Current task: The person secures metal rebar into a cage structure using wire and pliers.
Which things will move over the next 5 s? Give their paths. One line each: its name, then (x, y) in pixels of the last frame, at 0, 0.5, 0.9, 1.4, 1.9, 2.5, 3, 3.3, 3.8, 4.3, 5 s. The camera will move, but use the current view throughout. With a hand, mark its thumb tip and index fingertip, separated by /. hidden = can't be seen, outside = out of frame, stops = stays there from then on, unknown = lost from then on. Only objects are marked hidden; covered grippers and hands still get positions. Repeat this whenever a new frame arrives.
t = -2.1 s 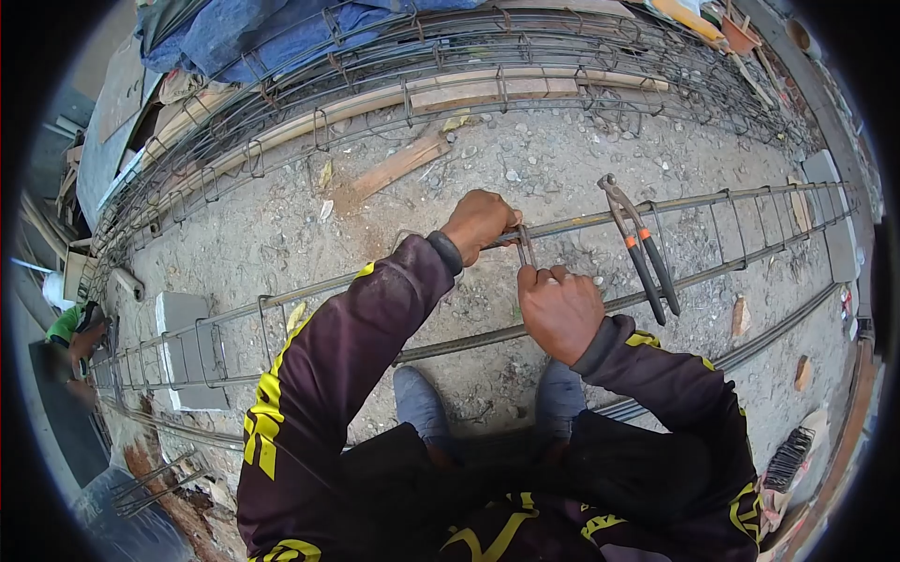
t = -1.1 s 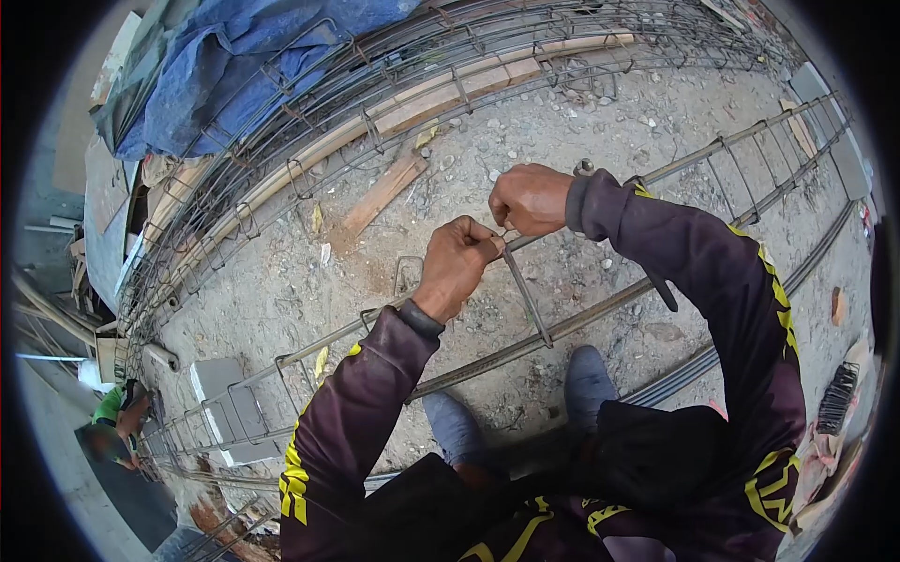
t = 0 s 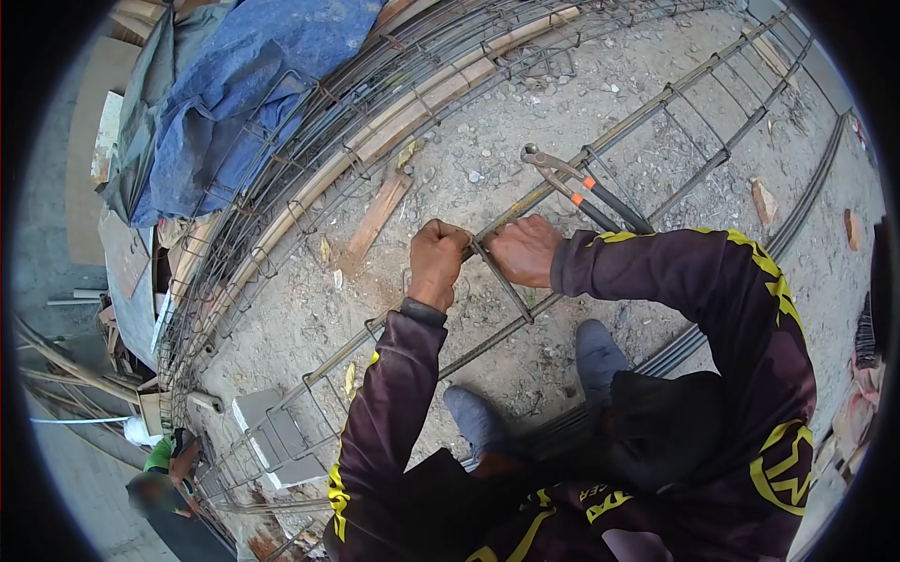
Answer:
pliers with orange and black handles: (584, 191) (584, 191) (584, 191) (584, 191) (584, 191) (584, 191) (584, 191) (582, 195) (563, 202) (487, 158) (461, 172)
left hand: (465, 236)/(463, 237) (467, 234)/(463, 238) (466, 236)/(463, 238) (478, 251)/(461, 245) (476, 243)/(459, 245) (466, 251)/(453, 253) (471, 247)/(461, 250) (468, 248)/(460, 251) (466, 249)/(461, 251) (473, 249)/(462, 251) (471, 249)/(435, 235)
right hand: (502, 259)/(510, 251) (511, 257)/(509, 251) (493, 243)/(490, 239) (470, 233)/(458, 224) (478, 236)/(471, 228) (473, 233)/(481, 227) (466, 203)/(485, 203) (595, 245)/(592, 183) (565, 232)/(580, 224) (499, 106)/(441, 147) (458, 128)/(426, 166)

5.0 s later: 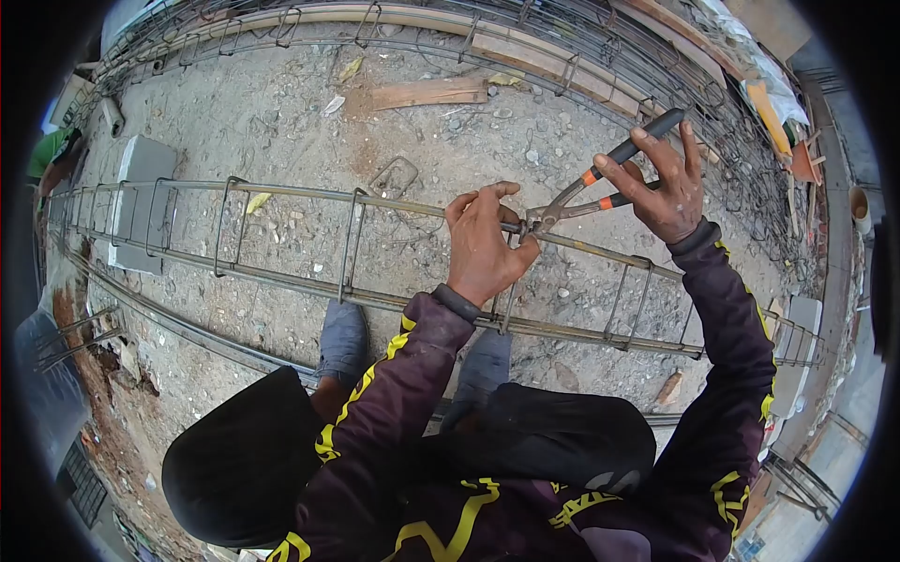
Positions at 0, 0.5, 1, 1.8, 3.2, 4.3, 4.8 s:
pliers with orange and black handles: (598, 190) (587, 180) (576, 162) (529, 158) (593, 183) (578, 165) (572, 162)
left hand: (527, 239)/(515, 196) (525, 240)/(518, 194) (526, 230)/(523, 235) (522, 240)/(518, 251) stops
right hand: (630, 161)/(595, 159) (598, 153)/(586, 145) (589, 125)/(565, 125) (528, 132)/(511, 131) (620, 186)/(598, 169) (596, 138)/(559, 130) (574, 147)/(560, 139)

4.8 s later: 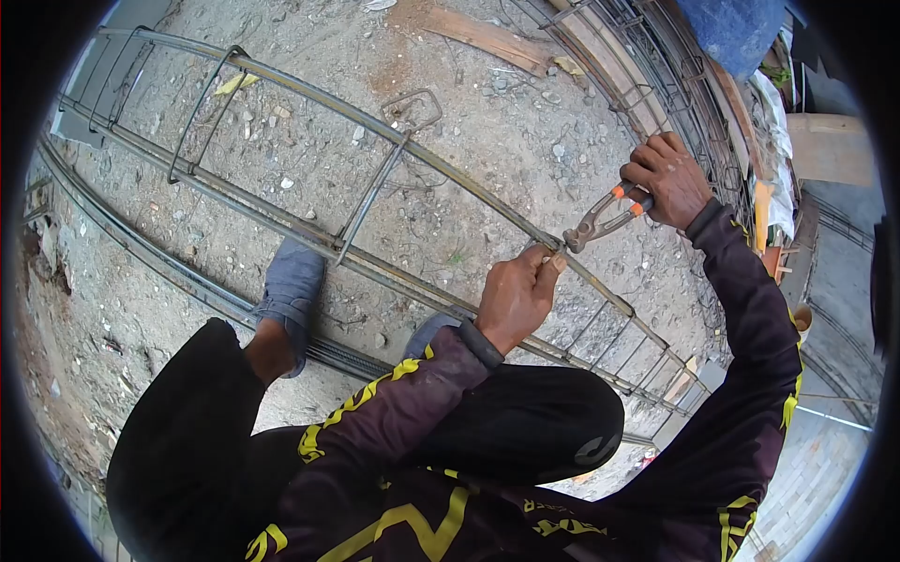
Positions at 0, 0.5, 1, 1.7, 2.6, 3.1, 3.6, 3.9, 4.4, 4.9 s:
pliers with orange and black handles: (627, 201) (566, 191) (598, 193) (639, 264) (645, 224) (630, 211) (628, 204) (625, 194) (568, 188) (565, 188)
right hand: (637, 190)/(631, 176) (548, 190)/(553, 181) (610, 194)/(602, 182) (658, 292)/(635, 273) (683, 240)/(629, 202) (669, 217)/(624, 194) (659, 194)/(614, 185) (645, 178)/(628, 171) (564, 188)/(558, 176) (565, 188)/(558, 178)

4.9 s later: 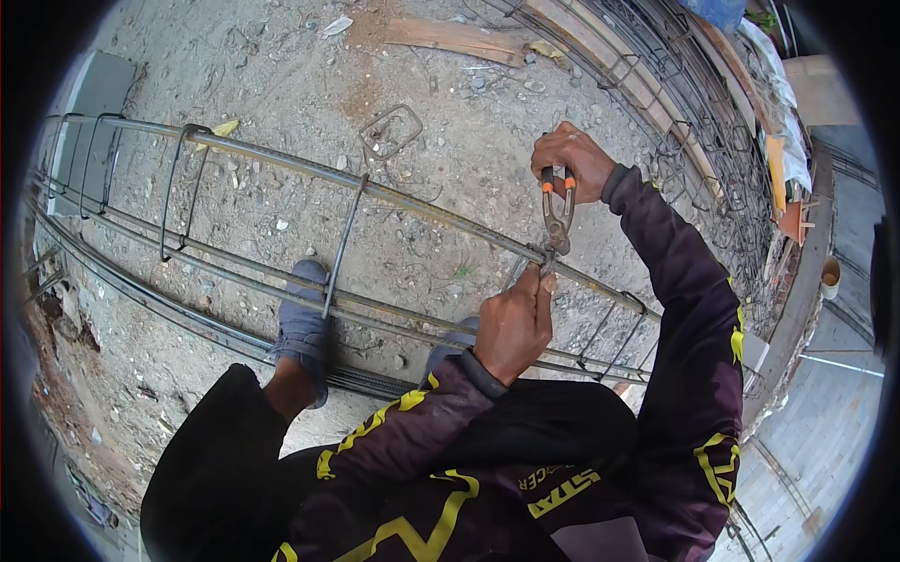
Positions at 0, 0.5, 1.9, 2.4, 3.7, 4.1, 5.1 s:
pliers with orange and black handles: (558, 185) (651, 269) (649, 268) (657, 261) (661, 268) (645, 339) (571, 316)
left hand: (549, 279)/(541, 277) (556, 279)/(547, 266) (692, 301)/(713, 215) (684, 268)/(693, 217) (693, 283)/(691, 269) (723, 210)/(701, 76) unknown
right hand: (559, 185)/(549, 176) (666, 312)/(684, 304) (705, 349)/(726, 326) (734, 272)/(730, 251) (727, 296)/(735, 287) (651, 395)/(643, 362) (560, 390)/(617, 339)

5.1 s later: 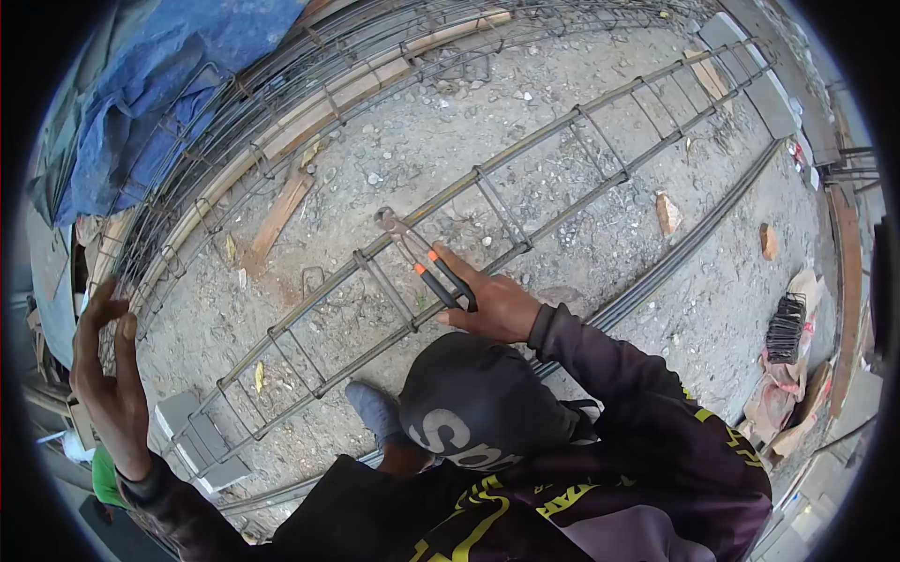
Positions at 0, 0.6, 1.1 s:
left hand: (120, 321)/(107, 281) (231, 321)/(221, 296) (249, 332)/(237, 315)
right hand: (441, 317)/(441, 242) (627, 372)/(633, 366) (660, 442)/(658, 442)

